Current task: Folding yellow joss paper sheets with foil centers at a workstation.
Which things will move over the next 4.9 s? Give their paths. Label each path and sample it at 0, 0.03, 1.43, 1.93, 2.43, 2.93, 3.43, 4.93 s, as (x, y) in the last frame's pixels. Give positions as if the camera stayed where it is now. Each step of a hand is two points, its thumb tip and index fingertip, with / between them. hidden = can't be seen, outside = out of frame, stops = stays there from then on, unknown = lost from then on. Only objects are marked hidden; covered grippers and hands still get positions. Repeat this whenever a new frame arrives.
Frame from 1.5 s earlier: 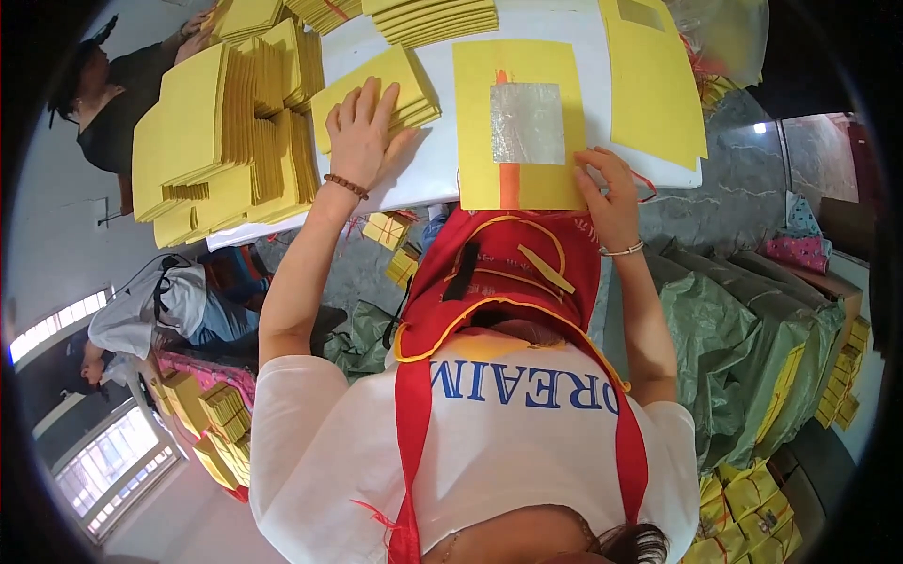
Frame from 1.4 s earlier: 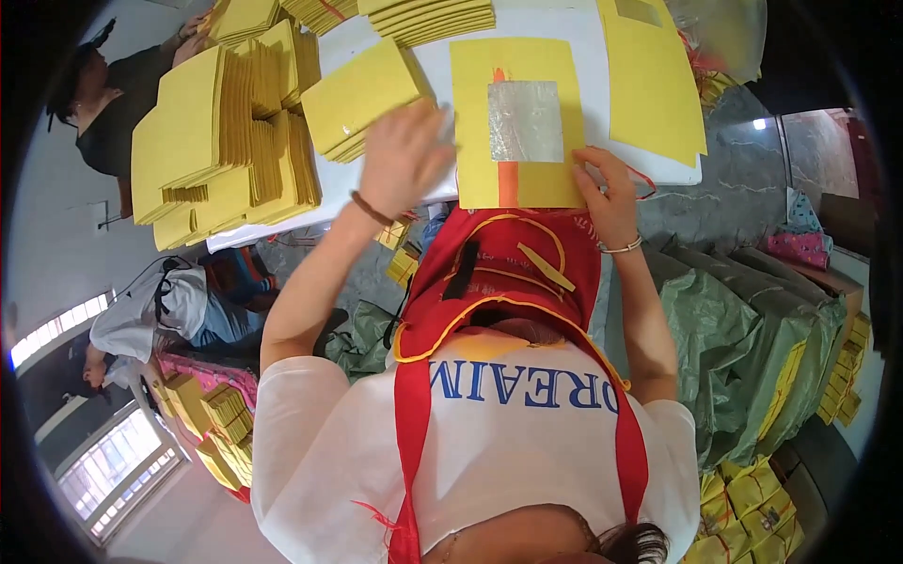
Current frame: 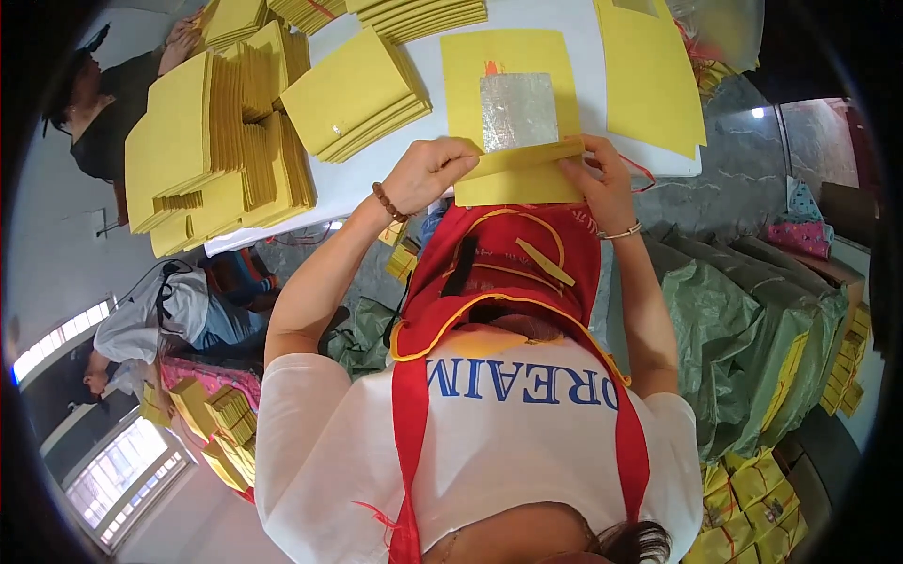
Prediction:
yellow joss paper sheets with foil center: (514, 116) (513, 116) (514, 114) (514, 109) (516, 115) (527, 150) (528, 140) (529, 149)
left hand: (472, 161)/(475, 161) (471, 161)/(474, 162) (476, 208)/(509, 171) (478, 166)/(481, 148) (453, 158)/(476, 134) (468, 190)/(473, 174) (473, 157)/(465, 151) (539, 172)/(543, 129)
right hand: (566, 164)/(571, 141) (565, 164)/(571, 141) (567, 144)/(569, 137) (570, 159)/(572, 141) (577, 164)/(580, 147) (566, 201)/(563, 185) (569, 166)/(573, 143) (537, 213)/(549, 171)

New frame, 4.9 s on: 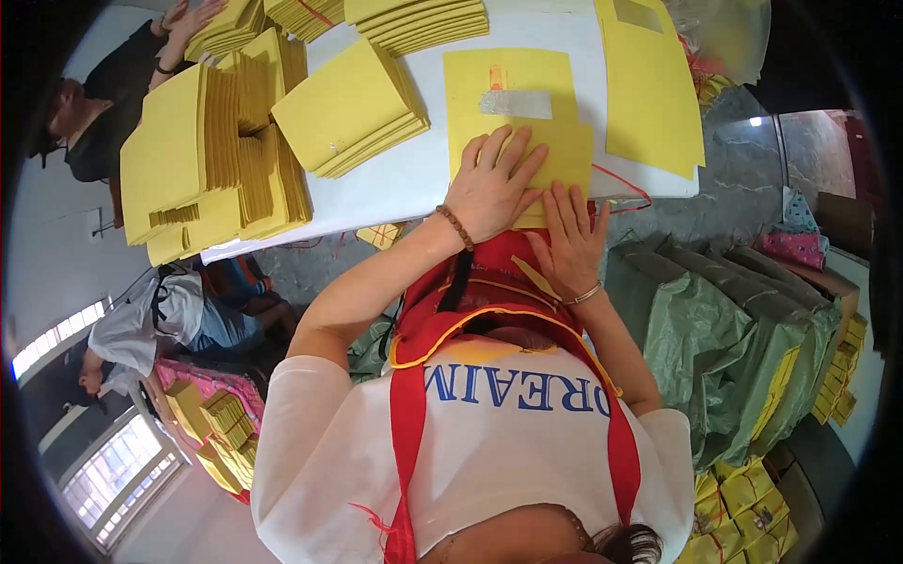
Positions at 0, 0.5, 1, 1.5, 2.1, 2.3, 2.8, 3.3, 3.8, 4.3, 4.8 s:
yellow joss paper sheets with foil center: (528, 171) (523, 168) (331, 99) (346, 110) stops
yellow joss paper sheets with foil center: (511, 94) (511, 94) (511, 94) (511, 94) (511, 94) (511, 94) (511, 94) (512, 133) stops
left hand: (536, 193)/(542, 150) (521, 203)/(545, 165) (334, 128)/(339, 89) (384, 147)/(362, 107) (382, 154)/(373, 103) (460, 208)/(469, 164) (479, 226)/(492, 194) (478, 223)/(495, 197) (476, 183)/(479, 173) (473, 182)/(475, 178) (479, 192)/(486, 180)
right hand: (532, 232)/(547, 192) (613, 198)/(603, 180) (605, 183)/(597, 166) (594, 180)/(590, 164) (578, 183)/(580, 161) (564, 187)/(570, 164) (560, 187)/(565, 168) (561, 186)/(565, 167) (592, 173)/(567, 162) (557, 191)/(565, 160) (559, 192)/(566, 161)

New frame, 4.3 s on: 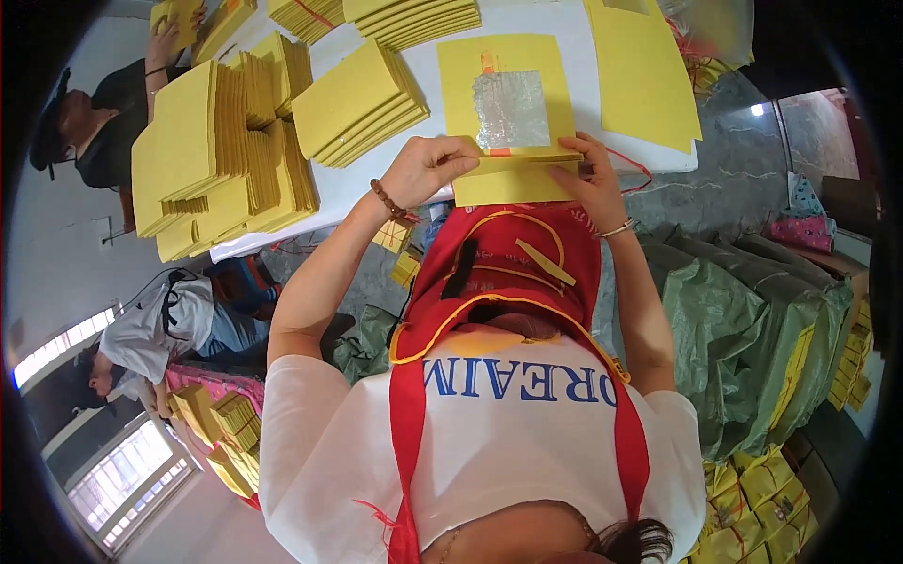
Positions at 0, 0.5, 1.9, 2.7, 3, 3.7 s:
left hand: (472, 162)/(475, 160) (479, 171)/(485, 161) (474, 191)/(501, 173) (475, 200)/(498, 178) (473, 182)/(478, 173) (480, 205)/(496, 180)

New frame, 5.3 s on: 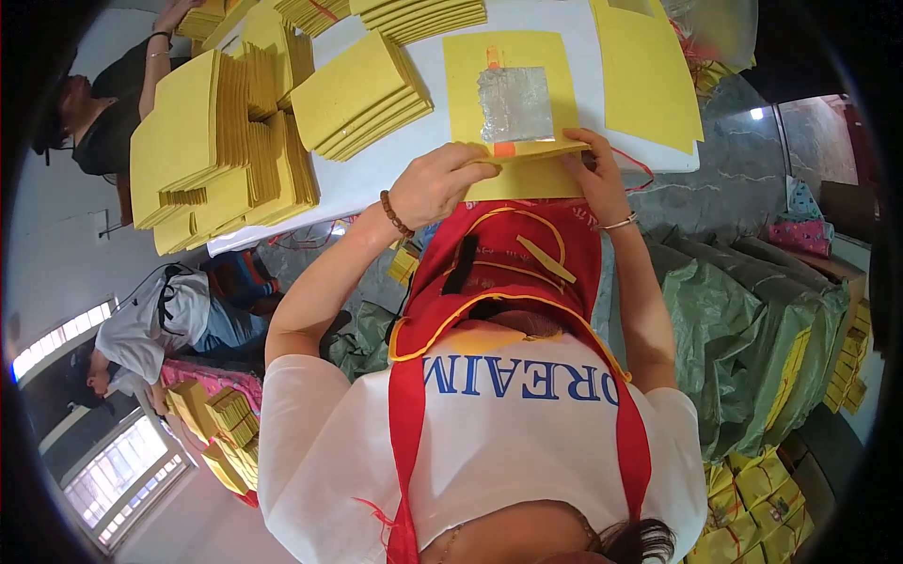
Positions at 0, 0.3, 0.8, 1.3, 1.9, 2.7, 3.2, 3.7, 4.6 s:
left hand: (475, 183)/(491, 164) (483, 199)/(495, 173) (476, 180)/(481, 169) (473, 186)/(494, 170) (478, 199)/(495, 178) (471, 167)/(475, 155) (488, 168)/(499, 152) (486, 168)/(489, 160) (480, 161)/(483, 160)

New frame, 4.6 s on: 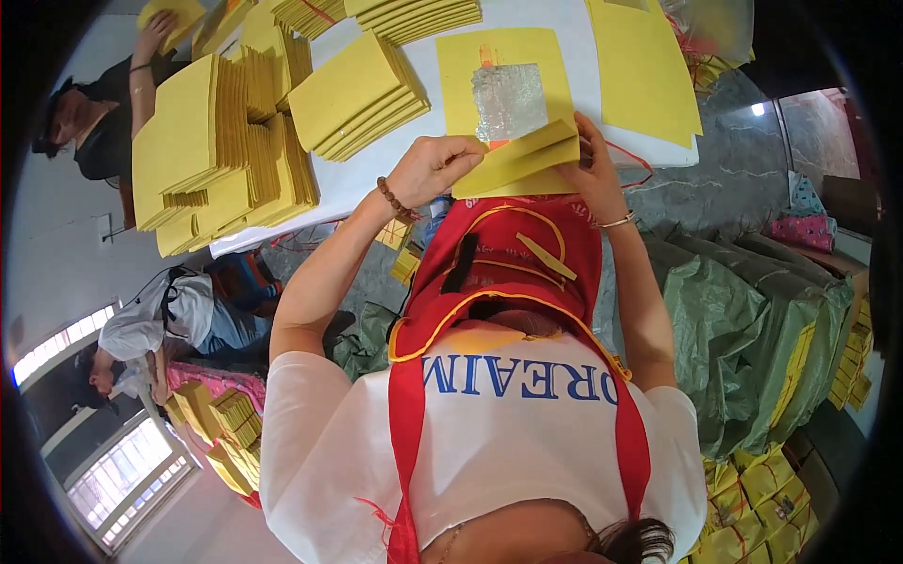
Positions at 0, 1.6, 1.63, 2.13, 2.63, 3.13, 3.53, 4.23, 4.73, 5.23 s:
left hand: (476, 159)/(480, 158) (492, 185)/(505, 161) (494, 190)/(512, 164) (484, 203)/(517, 163) (478, 200)/(515, 163) (478, 175)/(484, 167) (472, 170)/(479, 158) (476, 188)/(506, 173) (477, 200)/(505, 167) (477, 198)/(500, 169)
right hand: (552, 163)/(570, 115) (555, 160)/(572, 114) (555, 159)/(571, 114) (557, 151)/(569, 114) (559, 150)/(569, 113) (578, 142)/(580, 115) (565, 166)/(578, 123) (558, 148)/(560, 116) stops

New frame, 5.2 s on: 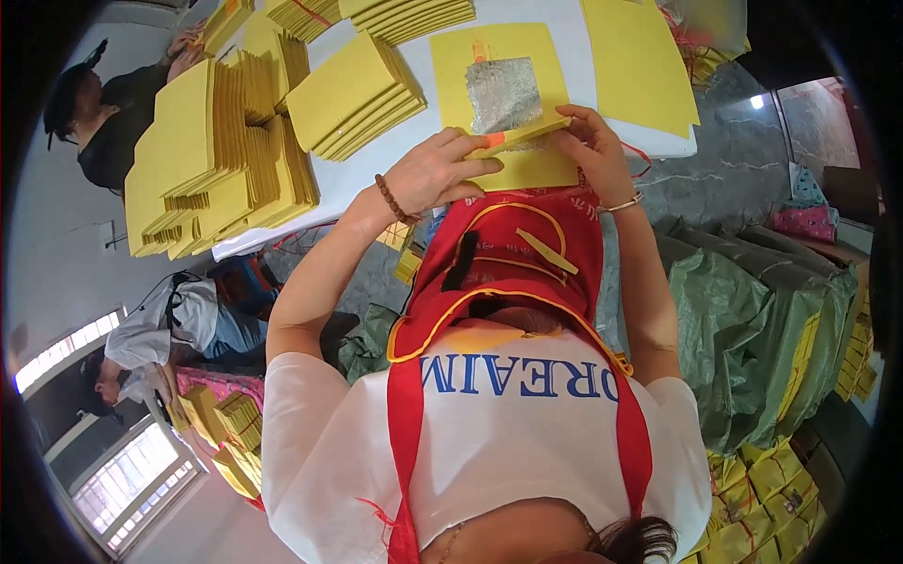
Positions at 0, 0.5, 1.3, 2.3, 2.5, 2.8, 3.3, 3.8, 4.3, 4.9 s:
left hand: (476, 193)/(497, 164) (462, 171)/(463, 162) (464, 178)/(473, 162) (523, 108)/(513, 101) (512, 105)/(514, 107) (491, 103)/(500, 109) (482, 102)/(493, 111) (474, 101)/(485, 107) stops
right hand: (556, 134)/(557, 112) (569, 121)/(574, 99) (579, 110)/(552, 101) (510, 145)/(516, 113) (516, 142)/(522, 113) (545, 115)/(544, 99) (557, 103)/(532, 94) (545, 115)/(549, 87) (553, 112)/(548, 90) (554, 113)/(557, 85)

